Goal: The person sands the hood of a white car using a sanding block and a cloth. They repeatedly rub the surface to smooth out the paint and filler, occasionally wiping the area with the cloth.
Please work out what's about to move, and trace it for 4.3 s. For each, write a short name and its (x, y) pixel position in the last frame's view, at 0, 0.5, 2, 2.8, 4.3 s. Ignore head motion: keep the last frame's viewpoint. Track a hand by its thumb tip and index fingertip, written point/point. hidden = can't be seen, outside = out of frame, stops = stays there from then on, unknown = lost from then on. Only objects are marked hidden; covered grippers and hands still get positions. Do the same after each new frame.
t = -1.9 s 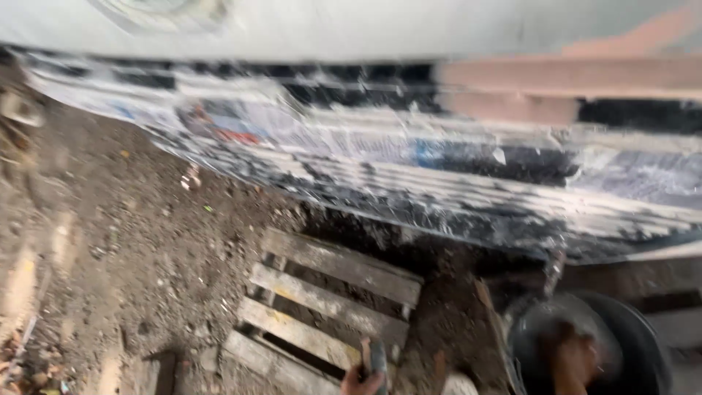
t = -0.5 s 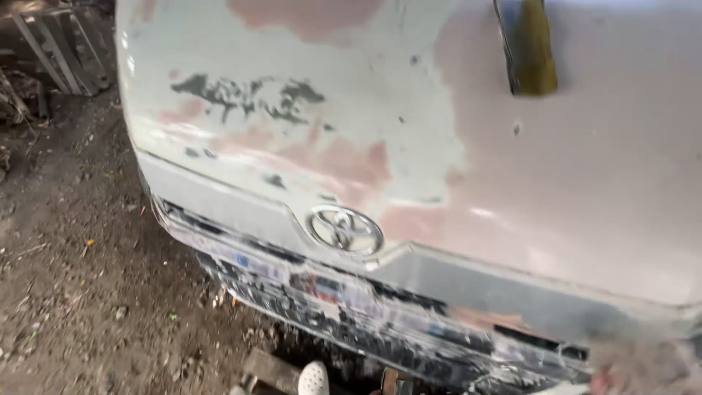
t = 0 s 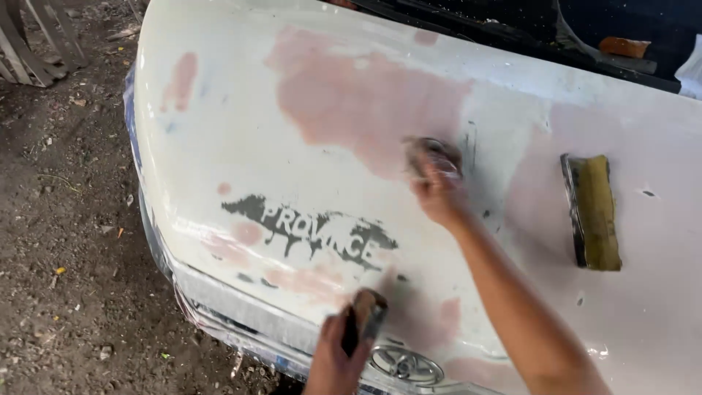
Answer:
dark brown sanding block: (363, 323) (366, 215) (394, 186) (388, 182) (363, 138)
crumpled beige cloth: (432, 160) (463, 165) (455, 141) (448, 104) (448, 104)
left hand: (368, 340)/(348, 305) (355, 226)/(352, 196) (399, 206)/(392, 171) (222, 173)/(199, 154) (219, 174)/(197, 158)
right hand: (421, 179)/(425, 153) (477, 176)/(489, 156) (429, 144)/(445, 135) (371, 176)/(418, 153) (365, 162)/(364, 131)

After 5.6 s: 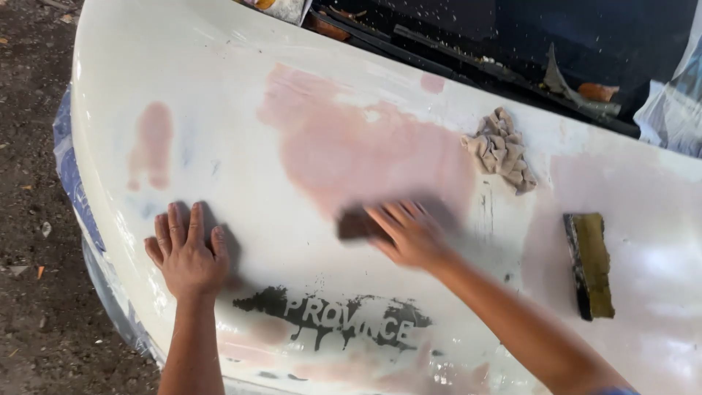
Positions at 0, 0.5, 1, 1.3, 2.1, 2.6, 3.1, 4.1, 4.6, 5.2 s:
dark brown sanding block: (373, 223) (376, 209) (347, 175) (366, 226) (304, 125) (280, 119) (267, 106) (266, 64) (274, 63) (291, 67)
left hand: (218, 227)/(196, 202) (216, 228)/(195, 202) (207, 227)/(190, 202) (209, 225)/(189, 203) (205, 198)/(149, 184) (205, 196)/(149, 182) (201, 196)/(147, 184) (201, 191)/(148, 180) (206, 192)/(152, 180) (210, 193)/(158, 182)
right hand: (373, 242)/(371, 205) (377, 238)/(382, 203) (353, 211)/(354, 175) (368, 241)/(364, 205) (312, 153)/(312, 116) (290, 149)/(292, 113) (267, 132)/(273, 95) (267, 88)/(277, 56) (277, 92)/(282, 57) (290, 89)/(297, 59)

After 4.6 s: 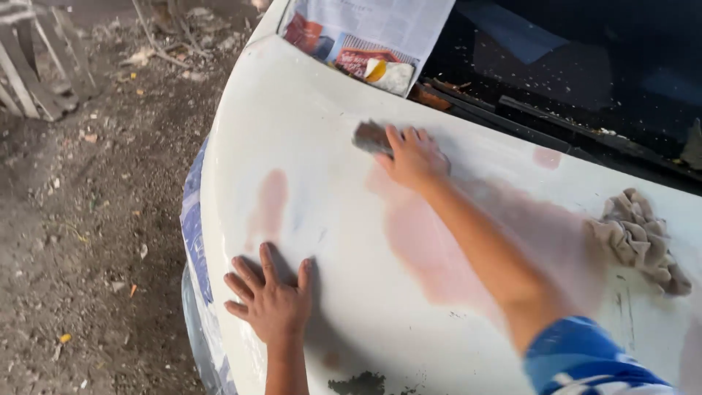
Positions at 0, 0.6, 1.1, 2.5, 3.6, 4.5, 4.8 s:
dark brown sanding block: (384, 143) (399, 146) (386, 135) (388, 261) (399, 227) (390, 222) (379, 144)
right hand: (384, 169)/(392, 137) (395, 166)/(405, 138) (386, 157)/(392, 127) (391, 275)/(387, 236) (400, 248)/(406, 208) (393, 233)/(397, 195) (378, 173)/(386, 141)

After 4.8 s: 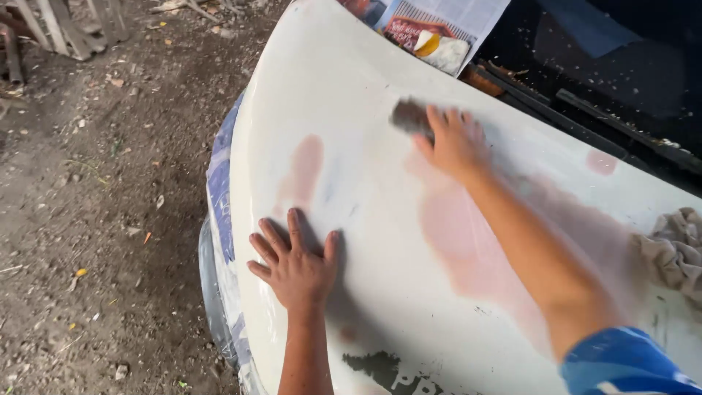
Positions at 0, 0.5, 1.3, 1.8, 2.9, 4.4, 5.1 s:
dark brown sanding block: (421, 122) (428, 157) (420, 160) (417, 117) (411, 112) (427, 242) (415, 208)
right hand: (415, 153)/(429, 119) (422, 181)/(434, 146) (420, 179)/(432, 144) (412, 140)/(427, 109) (405, 134)/(419, 103) (427, 252)/(431, 211) (419, 230)/(422, 191)

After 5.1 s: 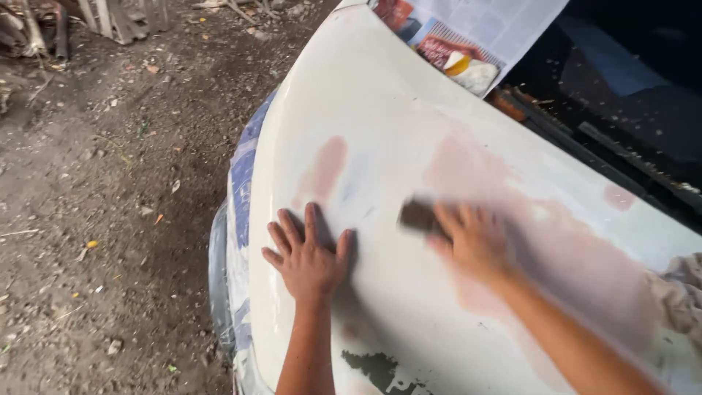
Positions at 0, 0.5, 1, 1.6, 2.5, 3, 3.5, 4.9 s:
dark brown sanding block: (430, 221) (430, 253) (430, 233) (428, 240) (443, 129) (444, 126) (442, 152) (434, 207)
right hand: (431, 242)/(439, 205) (429, 261)/(439, 223) (429, 246)/(439, 208) (428, 253)/(437, 213) (432, 151)/(453, 125) (435, 151)/(454, 124) (435, 173)/(452, 144) (434, 219)/(444, 182)

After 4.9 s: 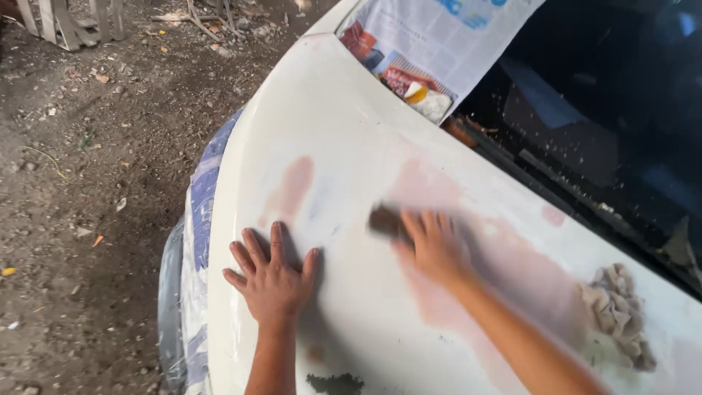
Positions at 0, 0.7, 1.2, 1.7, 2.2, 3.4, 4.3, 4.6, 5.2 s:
dark brown sanding block: (397, 226) (402, 272) (425, 350) (463, 345) (498, 335) (411, 240) (421, 223) (430, 233) (438, 310)
left hand: (314, 249)/(271, 222) (317, 249)/(274, 223) (318, 250)/(274, 223) (467, 385)/(448, 340) (480, 367)/(495, 332) (393, 246)/(404, 228) (408, 236)/(430, 210) (410, 247)/(436, 217) (409, 307)/(451, 288)
right hand: (397, 238)/(406, 202) (403, 283)/(406, 244) (428, 365)/(427, 320) (469, 347)/(488, 328) (619, 366)/(659, 354) (605, 370)/(635, 367) (616, 370)/(645, 362) (615, 371)/(643, 365) (611, 370)/(640, 360)

